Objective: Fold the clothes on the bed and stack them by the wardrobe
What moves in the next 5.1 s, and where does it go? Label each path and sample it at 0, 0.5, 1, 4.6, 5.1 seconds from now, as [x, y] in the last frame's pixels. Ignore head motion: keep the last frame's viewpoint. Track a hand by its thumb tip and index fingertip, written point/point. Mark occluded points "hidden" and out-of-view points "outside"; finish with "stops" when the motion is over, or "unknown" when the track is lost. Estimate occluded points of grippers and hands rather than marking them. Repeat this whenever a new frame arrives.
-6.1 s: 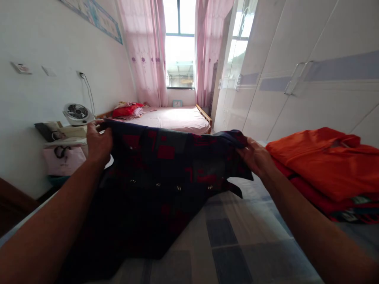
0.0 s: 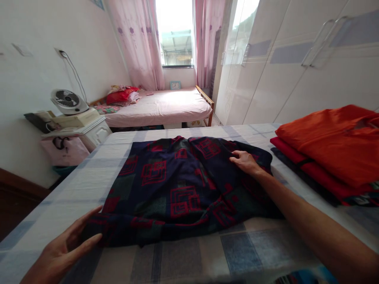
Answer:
navy shirt with red and green pattern: [187, 189] [188, 196] [191, 201] [183, 202] [177, 177]
right hand: [230, 158]/[229, 155] [343, 197]/[333, 207] [265, 157]/[260, 154] [227, 125]/[222, 125] [228, 100]/[227, 100]

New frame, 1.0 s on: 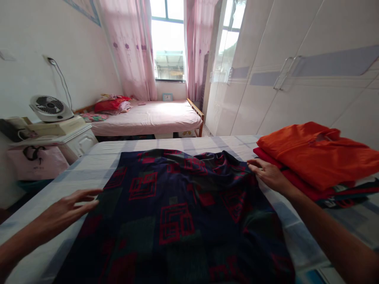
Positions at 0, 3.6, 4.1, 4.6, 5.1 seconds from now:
navy shirt with red and green pattern: [181, 213] [173, 214] [167, 187] [180, 193] [180, 192]
left hand: [105, 191]/[105, 186] [107, 251]/[118, 242] [111, 144]/[110, 143] [132, 161]/[128, 157] [126, 158]/[123, 161]
right hand: [248, 165]/[245, 163] [215, 136]/[210, 136] [215, 114]/[214, 114] [217, 153]/[212, 153] [240, 143]/[241, 144]

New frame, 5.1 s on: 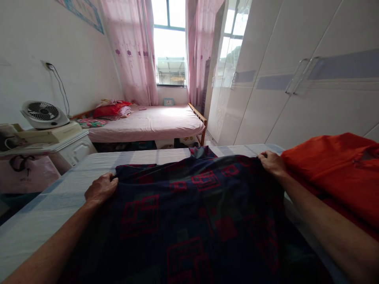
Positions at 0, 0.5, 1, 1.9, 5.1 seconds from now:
navy shirt with red and green pattern: [184, 221] [183, 218] [177, 215] [189, 227] [180, 205]
left hand: [117, 177]/[114, 179] [133, 170]/[133, 172] [125, 159]/[122, 164] [125, 225]/[130, 203] [99, 207]/[99, 204]
right hand: [256, 157]/[256, 158] [218, 159]/[218, 162] [219, 153]/[218, 155] [252, 169]/[255, 166] [282, 139]/[269, 141]

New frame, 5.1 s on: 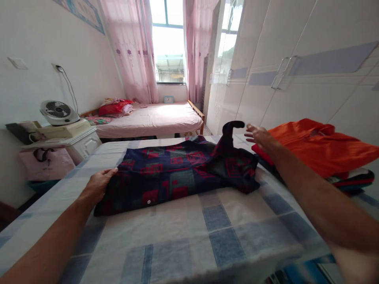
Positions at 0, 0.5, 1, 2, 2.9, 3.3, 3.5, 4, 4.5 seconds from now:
navy shirt with red and green pattern: [178, 172] [178, 173] [177, 173] [180, 175] [183, 176] [183, 176] [186, 178] [192, 170] [185, 173]
left hand: [122, 168]/[121, 170] [120, 189]/[119, 192] [117, 184]/[115, 187] [120, 190]/[119, 193] [127, 199]/[134, 190] [191, 153]/[191, 155] [214, 140]/[211, 145] [211, 128]/[211, 126] [170, 185]/[165, 179]
right hand: [248, 121]/[243, 125] [242, 183]/[240, 178] [250, 169]/[245, 174] [244, 168]/[250, 178] [249, 170]/[245, 165] [239, 182]/[236, 183] stops

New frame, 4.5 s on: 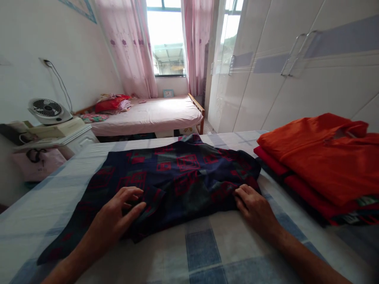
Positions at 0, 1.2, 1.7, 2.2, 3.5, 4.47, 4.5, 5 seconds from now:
navy shirt with red and green pattern: [172, 183] [165, 187] [163, 187] [169, 185] [171, 185] [168, 188] [168, 188] [163, 192]
left hand: [145, 205]/[143, 194] [117, 201]/[120, 192] [157, 187]/[161, 184] [196, 174]/[199, 175] [126, 209]/[135, 195] [125, 157]/[129, 149] [125, 158]/[129, 149] [98, 173]/[107, 170]
right hand: [236, 197]/[233, 198] [240, 193]/[234, 188] [242, 193]/[236, 189] [241, 193]/[237, 191] [229, 209]/[225, 202] [195, 139]/[195, 138] [196, 138]/[195, 137] [211, 141]/[211, 139]

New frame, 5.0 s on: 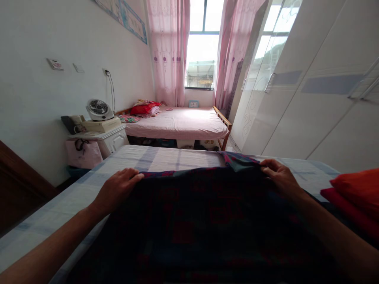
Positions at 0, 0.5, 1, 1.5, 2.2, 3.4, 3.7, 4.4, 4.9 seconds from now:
navy shirt with red and green pattern: [198, 221] [199, 224] [201, 223] [202, 224] [205, 222] [207, 218] [206, 221] [210, 225] [207, 227]
left hand: [135, 182]/[143, 179] [133, 195]/[137, 195] [138, 177]/[137, 180] [149, 190]/[153, 178] [146, 192]/[146, 179] [223, 238]/[237, 212] [218, 236]/[245, 209] [213, 200]/[211, 200] [185, 201]/[189, 195]
right hand: [260, 169]/[259, 165] [258, 179]/[255, 177] [210, 180]/[208, 175] [230, 165]/[232, 159] [262, 148]/[255, 145] [275, 178]/[268, 175] [274, 185]/[264, 183] [278, 193]/[269, 191] [270, 189]/[264, 188]

